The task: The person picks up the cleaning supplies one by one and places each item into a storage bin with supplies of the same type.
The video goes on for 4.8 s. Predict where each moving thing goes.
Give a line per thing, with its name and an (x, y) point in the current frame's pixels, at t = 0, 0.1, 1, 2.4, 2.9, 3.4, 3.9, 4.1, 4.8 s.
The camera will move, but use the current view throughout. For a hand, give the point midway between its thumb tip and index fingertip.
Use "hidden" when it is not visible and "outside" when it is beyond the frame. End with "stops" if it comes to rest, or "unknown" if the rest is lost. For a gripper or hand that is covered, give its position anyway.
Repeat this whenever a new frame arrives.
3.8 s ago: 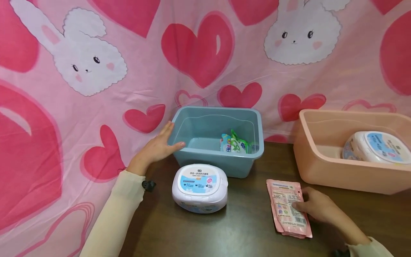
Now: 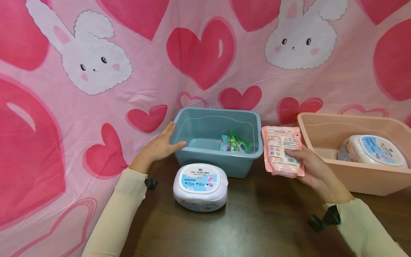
pink refill pouch: hidden (282, 150) (277, 139) (266, 131) (263, 130) (240, 145) stops

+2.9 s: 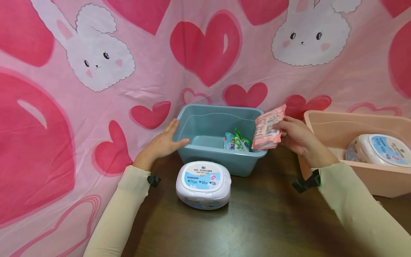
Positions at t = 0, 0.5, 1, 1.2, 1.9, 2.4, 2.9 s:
pink refill pouch: (268, 128) (245, 144) stops
right hand: (274, 118) (270, 117) (271, 125) (272, 129) (274, 137) (283, 136) (288, 133)

